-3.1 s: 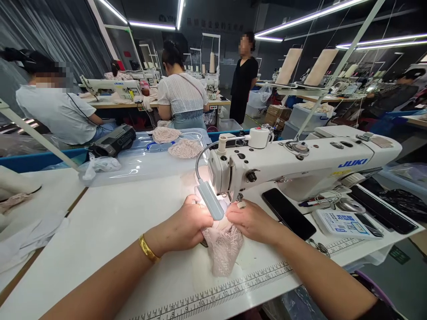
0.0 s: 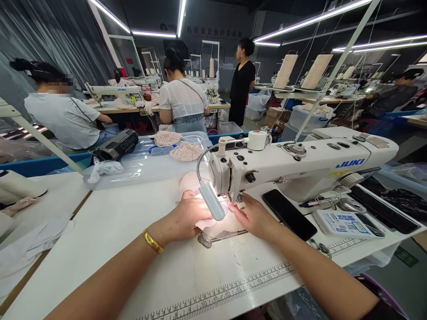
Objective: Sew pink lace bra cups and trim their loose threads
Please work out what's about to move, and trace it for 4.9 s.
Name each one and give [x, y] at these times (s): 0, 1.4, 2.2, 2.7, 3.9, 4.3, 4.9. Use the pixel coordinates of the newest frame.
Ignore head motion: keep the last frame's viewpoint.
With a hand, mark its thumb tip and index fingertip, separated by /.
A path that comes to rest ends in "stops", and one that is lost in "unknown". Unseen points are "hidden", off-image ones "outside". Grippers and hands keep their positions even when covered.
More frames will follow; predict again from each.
pink lace bra piece: [200, 200] [192, 195] [191, 189] [190, 189] [191, 202] stops
left hand: [196, 223]/[205, 226] [212, 237]/[213, 240] unknown
right hand: [235, 208]/[231, 211] [232, 226]/[229, 233] [233, 216]/[230, 222] [233, 216]/[233, 223] [232, 219]/[230, 227] [232, 218]/[233, 225] [237, 211]/[236, 220]

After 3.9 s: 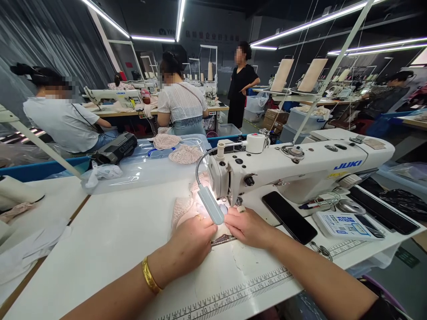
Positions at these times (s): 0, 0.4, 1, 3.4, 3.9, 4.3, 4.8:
left hand: [203, 237]/[211, 241] [205, 236]/[207, 245] [212, 223]/[213, 229] unknown
right hand: [232, 222]/[230, 231] [232, 221]/[233, 228] [237, 214]/[236, 223] unknown

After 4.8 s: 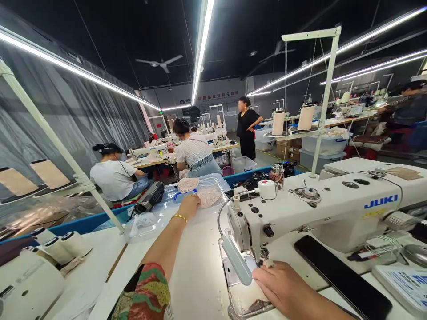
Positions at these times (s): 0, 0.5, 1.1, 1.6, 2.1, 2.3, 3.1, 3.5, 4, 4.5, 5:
pink lace bra cup: [207, 196] [203, 211] [200, 221] [199, 308] [204, 308] [206, 305] outside [244, 319] [234, 313] [230, 311] [228, 311]
left hand: [204, 205]/[203, 200] [195, 206]/[193, 204] [197, 210]/[195, 212] outside/[189, 291] [194, 316]/[217, 300] outside [232, 266]/[221, 279] [252, 305]/[245, 303] [243, 283]/[240, 280] [238, 277]/[229, 278] [226, 268]/[222, 268]
right hand: [262, 278]/[268, 294] [260, 282]/[266, 297] [262, 281]/[264, 293] outside [253, 315]/[249, 313] outside [247, 313]/[248, 304] [251, 280]/[255, 284] [253, 295]/[253, 280] [251, 303]/[249, 284] [254, 302]/[249, 284]

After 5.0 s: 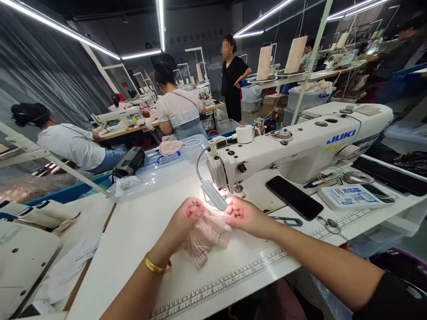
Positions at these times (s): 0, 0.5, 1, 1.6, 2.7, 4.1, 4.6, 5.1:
pink lace bra cup: [208, 232] [210, 234] [181, 217] [202, 234] [209, 230] [215, 235] stops
pink lace bra cup: hidden [181, 229] [151, 221] [181, 204] stops
left hand: [203, 204]/[201, 206] [176, 217]/[173, 220] [140, 213]/[139, 216] [195, 225]/[197, 216] [207, 207]/[205, 213] [220, 221]/[218, 219] [219, 218]/[215, 218] [217, 217]/[213, 217]
right hand: [226, 222]/[223, 213] [236, 225]/[230, 231] [201, 215]/[198, 219] [216, 239]/[211, 225] [218, 220]/[213, 202] [220, 215]/[218, 204] [220, 214]/[217, 205] [219, 211]/[220, 206]

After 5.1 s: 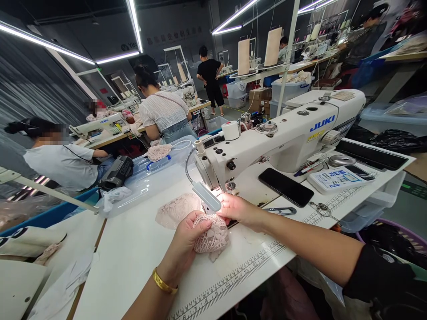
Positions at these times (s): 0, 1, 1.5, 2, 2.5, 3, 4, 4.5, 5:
pink lace bra cup: [211, 236] [212, 236] [212, 235] [212, 235] [213, 236] [208, 240] [216, 262] [219, 251] [219, 253]
black thread snips: [282, 211] [282, 211] [282, 211] [282, 211] [282, 211] [282, 211] [232, 218] [233, 211] [232, 212]
left hand: [213, 220]/[209, 219] [208, 221]/[206, 220] [203, 222]/[203, 219] [197, 226]/[199, 214] [198, 227]/[199, 214] [200, 223]/[206, 221] [221, 226]/[217, 219] [217, 217]/[218, 214] [218, 216]/[218, 224]

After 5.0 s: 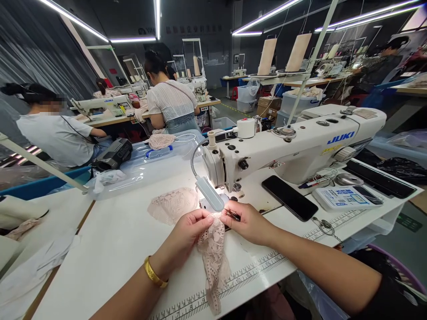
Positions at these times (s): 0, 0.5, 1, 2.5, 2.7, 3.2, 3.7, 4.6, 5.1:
black thread snips: [232, 214] [227, 220] [227, 219] [225, 220] [225, 220] [224, 222] [225, 220] [232, 221] [229, 226]
left hand: [218, 216]/[216, 225] [217, 214]/[215, 223] [216, 216]/[219, 217] [218, 218]/[215, 221] [218, 218]/[216, 221] [218, 221]/[216, 223] [218, 219]/[216, 222] [216, 215]/[212, 219] [220, 219]/[218, 221]
right hand: [221, 218]/[229, 222] [222, 224]/[224, 222] [222, 222]/[226, 223] [222, 223]/[227, 226] [222, 224]/[227, 227] [221, 225]/[224, 226] [222, 223]/[225, 225] [222, 225]/[224, 221] [224, 231]/[226, 226]

